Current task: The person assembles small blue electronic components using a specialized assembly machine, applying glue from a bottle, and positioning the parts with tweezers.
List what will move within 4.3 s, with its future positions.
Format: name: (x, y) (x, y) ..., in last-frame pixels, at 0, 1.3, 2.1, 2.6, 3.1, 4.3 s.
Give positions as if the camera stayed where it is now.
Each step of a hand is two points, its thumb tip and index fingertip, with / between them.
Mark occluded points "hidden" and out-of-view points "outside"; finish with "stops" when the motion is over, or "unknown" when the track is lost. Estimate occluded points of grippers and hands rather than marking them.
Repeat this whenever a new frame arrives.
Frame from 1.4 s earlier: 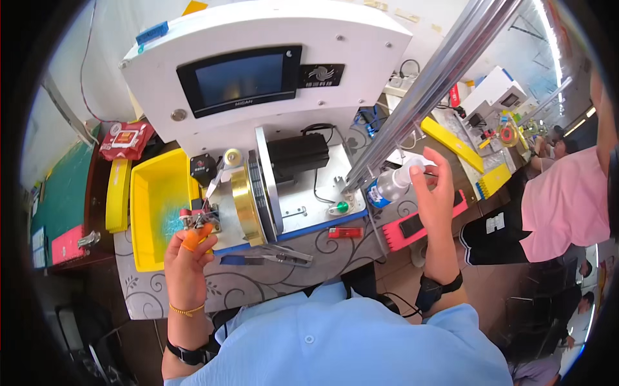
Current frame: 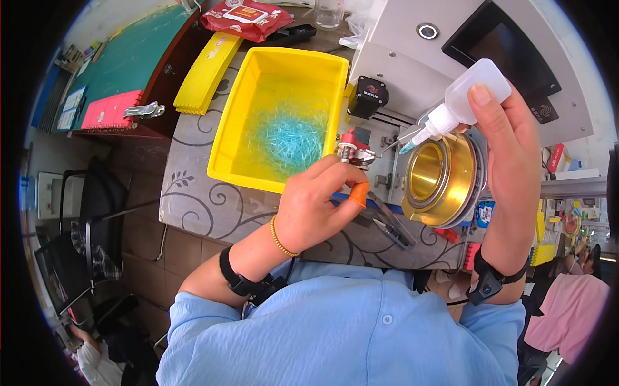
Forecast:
white plastic glue bottle: (469, 98) (469, 148) (478, 148) (570, 252) (521, 217) (521, 217)
flat steel blade tool: (391, 216) (391, 216) (391, 216) (391, 216) (391, 216) (391, 229)
right hand: (479, 89)/(463, 79) (462, 156)/(483, 124) (471, 155)/(484, 130) (581, 268)/(579, 234) (553, 237)/(557, 231) (405, 261)/(405, 253)

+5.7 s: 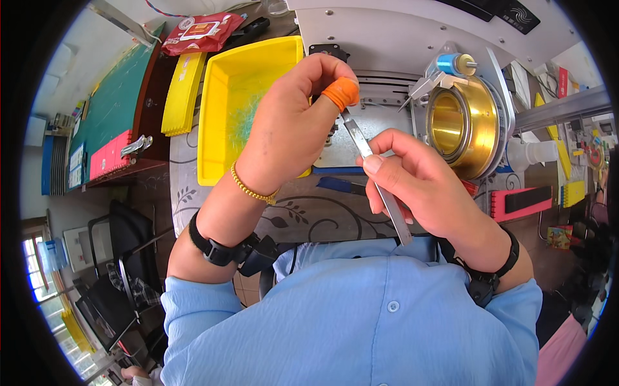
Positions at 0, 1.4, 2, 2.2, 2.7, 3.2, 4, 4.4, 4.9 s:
left hand: (351, 83)/(351, 85) (297, 137)/(291, 125) (298, 137)/(294, 125) (300, 134)/(296, 124) (273, 146)/(261, 118) (533, 178)/(529, 140) (527, 144)/(522, 149) (526, 147)/(522, 151) (518, 163)/(515, 172)
right hand: (368, 160)/(364, 172) (361, 119)/(365, 111) (368, 123)/(369, 115) (368, 118)/(369, 112) (497, 209)/(508, 203) (543, 131)/(534, 120) (543, 130)/(535, 124) (543, 128)/(535, 121) (567, 126)/(560, 117)

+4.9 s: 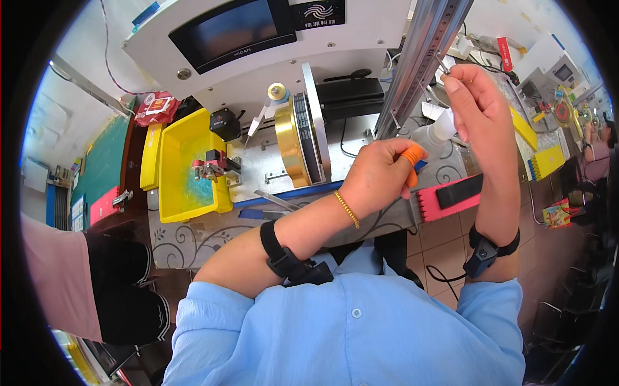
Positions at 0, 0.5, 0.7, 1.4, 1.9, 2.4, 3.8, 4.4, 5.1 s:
left hand: (420, 151)/(425, 162) (419, 161)/(423, 171) (435, 207)/(438, 194) (420, 226)/(438, 195) (419, 222)/(438, 193) (421, 220)/(440, 195) (438, 227)/(452, 197) (420, 122)/(442, 128) (401, 160)/(411, 164)
right hand: (449, 81)/(444, 78) (449, 78)/(441, 74) (482, 79)/(475, 72) (493, 214)/(495, 216) (477, 204)/(479, 206) (453, 219)/(457, 217) (481, 322)/(483, 316) (465, 67)/(464, 70) (453, 73)/(450, 77)

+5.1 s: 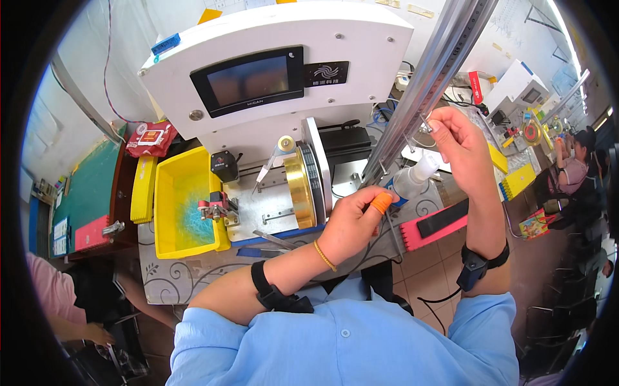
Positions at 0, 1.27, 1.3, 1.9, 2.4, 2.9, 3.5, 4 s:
left hand: (386, 199)/(395, 202) (316, 260)/(323, 259) (305, 262)/(312, 258) (268, 192)/(282, 181) (281, 191)/(288, 187) (246, 221)/(246, 218) (222, 237)/(218, 229) (256, 252)/(254, 245)
right hand: (432, 124)/(429, 126) (393, 175)/(384, 178) (390, 174)/(382, 177) (312, 188)/(310, 185) (297, 178)/(295, 180) (284, 257)/(279, 238) (243, 206)/(243, 202) (242, 206)/(246, 202)

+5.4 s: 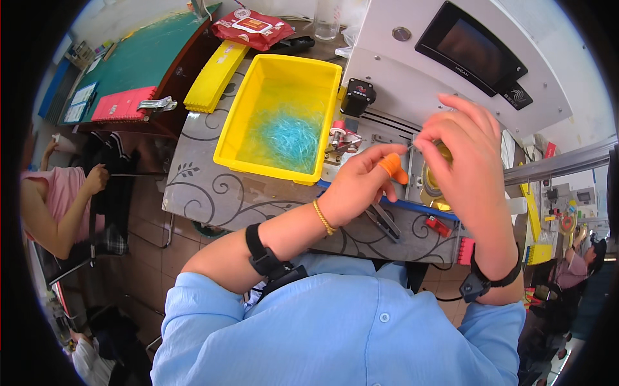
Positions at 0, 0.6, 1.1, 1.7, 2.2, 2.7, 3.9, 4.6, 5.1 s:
left hand: (397, 161)/(405, 156) (397, 159)/(397, 164) (385, 142)/(394, 143) (363, 150)/(384, 151) (331, 151)/(338, 156) (308, 150)/(312, 135) (285, 140)/(293, 135) (293, 143)/(298, 139) (293, 143)/(298, 138)
right hand: (428, 145)/(431, 141) (425, 179)/(433, 159) (402, 155)/(406, 139) (385, 167)/(389, 161) (419, 236)/(422, 230) (407, 237)/(411, 232) stops

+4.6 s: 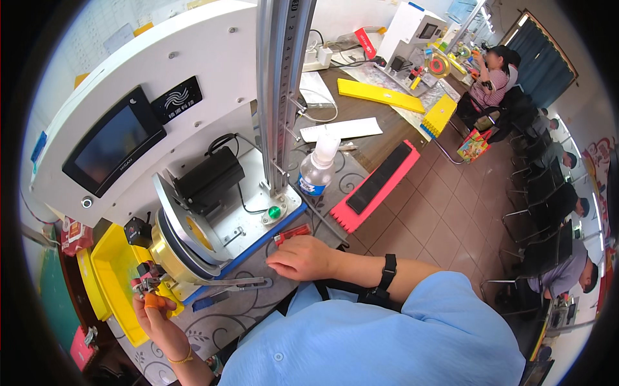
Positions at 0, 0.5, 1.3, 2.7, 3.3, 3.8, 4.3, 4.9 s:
white plastic glue bottle: (327, 148) (327, 148) (327, 148) (161, 247) (118, 315) (112, 286) (130, 258) (129, 256)
left hand: (147, 299)/(148, 292) (147, 299)/(147, 292) (146, 300)/(147, 293) (176, 290)/(170, 285) (181, 293)/(171, 286) (180, 290)/(173, 287) (184, 288)/(177, 286) unknown
right hand: (277, 268)/(276, 262) (276, 267)/(277, 262) (275, 266)/(274, 263) (201, 236)/(188, 192) (135, 305)/(129, 283) (136, 272)/(129, 226) (150, 253)/(144, 213) (152, 252)/(147, 212)

